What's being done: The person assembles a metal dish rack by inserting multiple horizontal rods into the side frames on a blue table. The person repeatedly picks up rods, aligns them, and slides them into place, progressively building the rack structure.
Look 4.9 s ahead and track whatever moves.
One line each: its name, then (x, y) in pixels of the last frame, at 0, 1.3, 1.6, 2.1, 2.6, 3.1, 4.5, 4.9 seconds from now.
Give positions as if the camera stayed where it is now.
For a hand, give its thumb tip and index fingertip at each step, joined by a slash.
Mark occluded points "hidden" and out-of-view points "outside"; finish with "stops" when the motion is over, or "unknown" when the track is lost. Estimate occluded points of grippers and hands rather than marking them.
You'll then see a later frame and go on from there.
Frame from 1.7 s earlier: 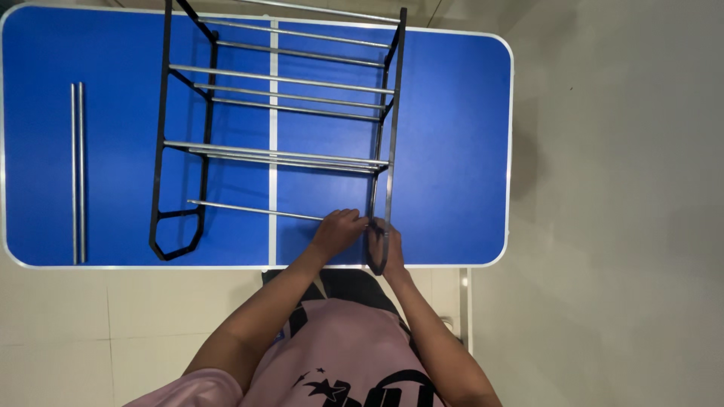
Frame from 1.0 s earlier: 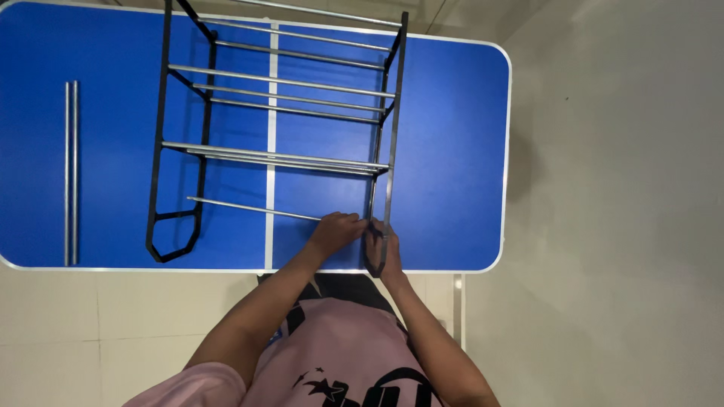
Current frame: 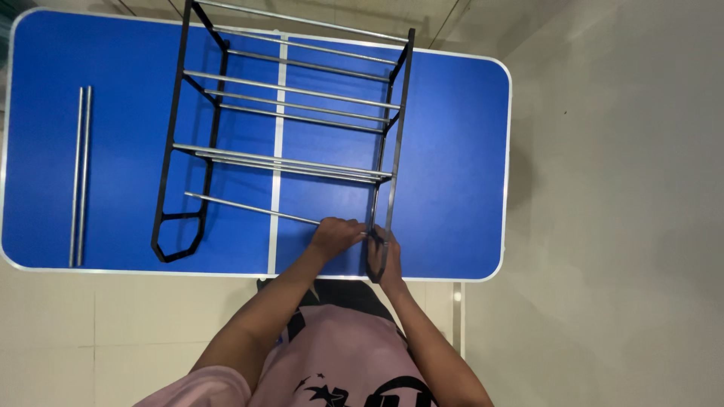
silver metal rod: (277, 214) (276, 196) (307, 198) (268, 206) (174, 214) (26, 198) (102, 156) (112, 159)
left hand: (364, 238)/(362, 228) (387, 224)/(381, 213) (368, 214)/(367, 204) (323, 217)/(322, 203) (196, 216)/(192, 204) (41, 207)/(31, 193) (101, 163)/(97, 152) (110, 169)/(107, 154)
right hand: (373, 234)/(370, 226) (394, 217)/(393, 212) (432, 214)/(429, 209) (361, 215)/(358, 204) (241, 198)/(231, 189) (88, 183)/(55, 169) (126, 178)/(122, 155) (122, 179)/(122, 159)

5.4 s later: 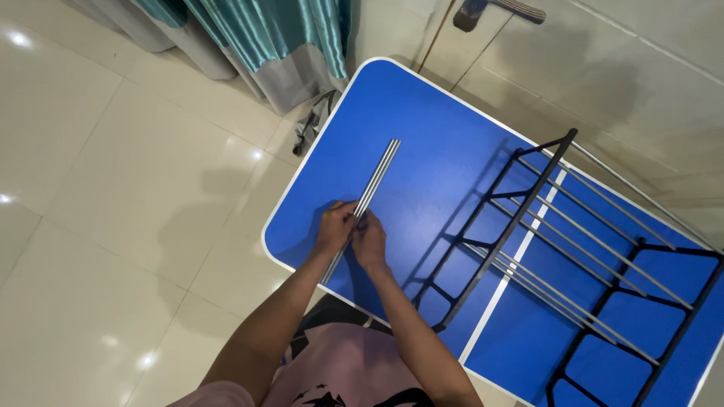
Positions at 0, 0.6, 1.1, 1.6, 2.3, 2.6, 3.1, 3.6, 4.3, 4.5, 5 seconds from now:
silver metal rod: (575, 305) (575, 305) (575, 305) (575, 305) (599, 358) (606, 364) (607, 366) (605, 366) (620, 365) stops
black-framed metal rack: (579, 277) (579, 277) (579, 277) (579, 277) (608, 327) (613, 331) (612, 332) (611, 333) (605, 321) stops
left hand: (354, 216)/(358, 200) (350, 220)/(348, 203) (386, 232)/(385, 212) (475, 259)/(477, 235) (520, 293)/(528, 267) (519, 303)/(527, 274) (520, 300)/(526, 279) (517, 297)/(525, 279) (518, 308)/(524, 284) (530, 325)/(541, 299) (567, 359)/(585, 337)
right hand: (355, 228)/(360, 210) (360, 236)/(376, 208) (399, 247)/(415, 218) (507, 275)/(520, 254) (537, 304)/(533, 301) (533, 304)/(530, 298) (525, 299)/(525, 296) (521, 299)/(527, 300) (562, 331)/(565, 317) (571, 347)/(581, 333) (599, 392)/(617, 380)

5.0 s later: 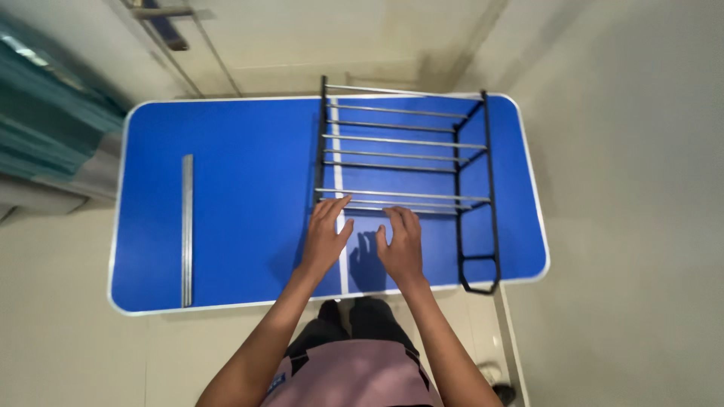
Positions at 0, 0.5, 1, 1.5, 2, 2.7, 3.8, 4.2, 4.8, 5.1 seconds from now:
silver metal rod: (403, 194) (403, 194) (405, 191) (403, 193) (405, 195) (392, 195) (308, 226) (250, 222) (155, 235) (155, 233)
left hand: (352, 221)/(349, 197) (431, 220)/(434, 196) (485, 204)/(491, 186) (491, 203)/(491, 200) (494, 201)/(491, 199) (480, 201)/(479, 198) (337, 218)/(336, 207) (257, 222)/(255, 212) (155, 239)/(153, 226) (154, 239)/(152, 232)
right hand: (383, 227)/(386, 210) (450, 220)/(458, 201) (502, 204)/(511, 183) (494, 208)/(502, 184) (493, 209)/(500, 185) (491, 200)/(492, 191) (366, 207)/(353, 199) (294, 200)/(281, 193) (180, 222)/(159, 207) (195, 234)/(180, 217)

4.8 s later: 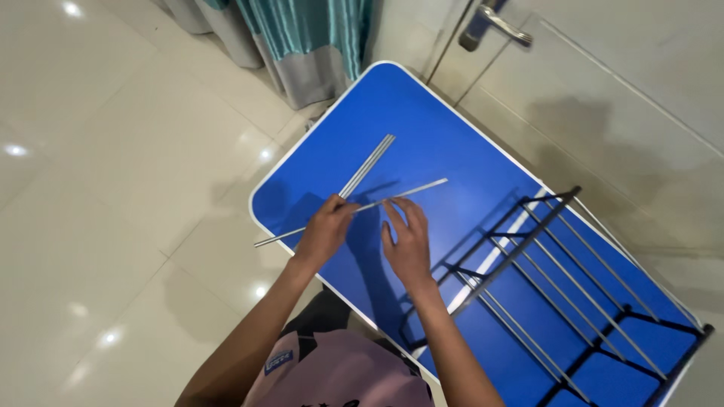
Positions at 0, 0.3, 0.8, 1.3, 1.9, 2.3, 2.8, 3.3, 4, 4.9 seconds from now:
silver metal rod: (352, 211) (333, 190) (339, 185) (343, 187) (340, 191) (335, 186) stops
silver metal rod: (526, 339) (526, 339) (526, 339) (526, 339) (526, 339) (526, 339) (526, 339) (526, 339) (509, 337) (510, 340)
black-framed metal rack: (554, 314) (554, 314) (554, 314) (554, 314) (554, 314) (554, 314) (554, 314) (554, 314) (540, 319) (538, 323)
left hand: (351, 216)/(359, 205) (329, 195)/(332, 188) (339, 189)/(340, 181) (336, 190)/(341, 179) (333, 195)/(336, 180) (334, 199)/(337, 184) (383, 214)/(389, 196) (447, 265)/(456, 249) (454, 274)/(463, 267) (461, 281)/(461, 274)
right hand: (385, 224)/(385, 202) (360, 219)/(362, 195) (351, 212)/(363, 192) (341, 213)/(354, 190) (343, 217)/(355, 189) (352, 221)/(365, 191) (390, 230)/(410, 197) (489, 290)/(506, 275) (467, 286)/(469, 281) (461, 280)/(462, 280)

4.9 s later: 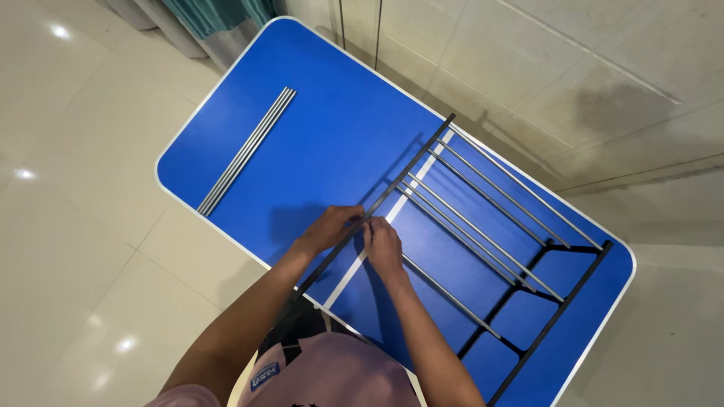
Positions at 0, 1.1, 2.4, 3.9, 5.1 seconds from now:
silver metal rod: (432, 279) (432, 281) (450, 281) (466, 278) (468, 266)
black-framed metal rack: (458, 258) (456, 258) (470, 251) (470, 251) (468, 246)
left hand: (361, 224)/(362, 218) (355, 227)/(356, 219) (357, 240)/(363, 223) (532, 337)/(546, 324) (536, 335)/(532, 328)
right hand: (365, 224)/(368, 225) (364, 225)/(369, 225) (390, 257)/(403, 239) (571, 356)/(584, 344) (540, 343)/(544, 336)

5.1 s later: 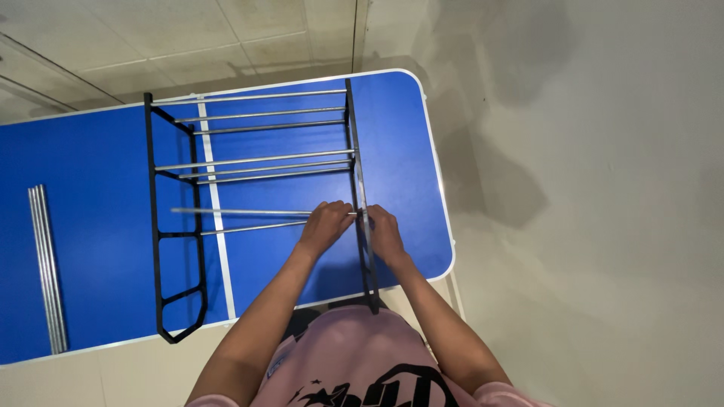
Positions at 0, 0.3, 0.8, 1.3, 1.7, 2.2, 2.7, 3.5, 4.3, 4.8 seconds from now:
silver metal rod: (266, 213) (258, 221) (242, 226) (239, 234) (209, 249) (84, 279) outside (52, 271) (56, 265) (38, 270)
black-framed metal rack: (266, 194) (261, 197) (248, 201) stops
left hand: (354, 217)/(350, 215) (346, 221)/(342, 218) (332, 228)/(333, 217) (305, 230)/(304, 217) (235, 248)/(230, 237) (87, 285)/(76, 274) outside (54, 274)/(50, 266) (58, 268)/(55, 258) (52, 274)/(41, 265)
right hand: (363, 220)/(361, 212) (367, 220)/(363, 211) (343, 217)/(342, 213) (350, 220)/(347, 209) (282, 230)/(277, 225) (130, 257)/(119, 254) (13, 286)/outside (83, 272)/(73, 258) (86, 272)/(80, 262) (78, 272)/(67, 244)

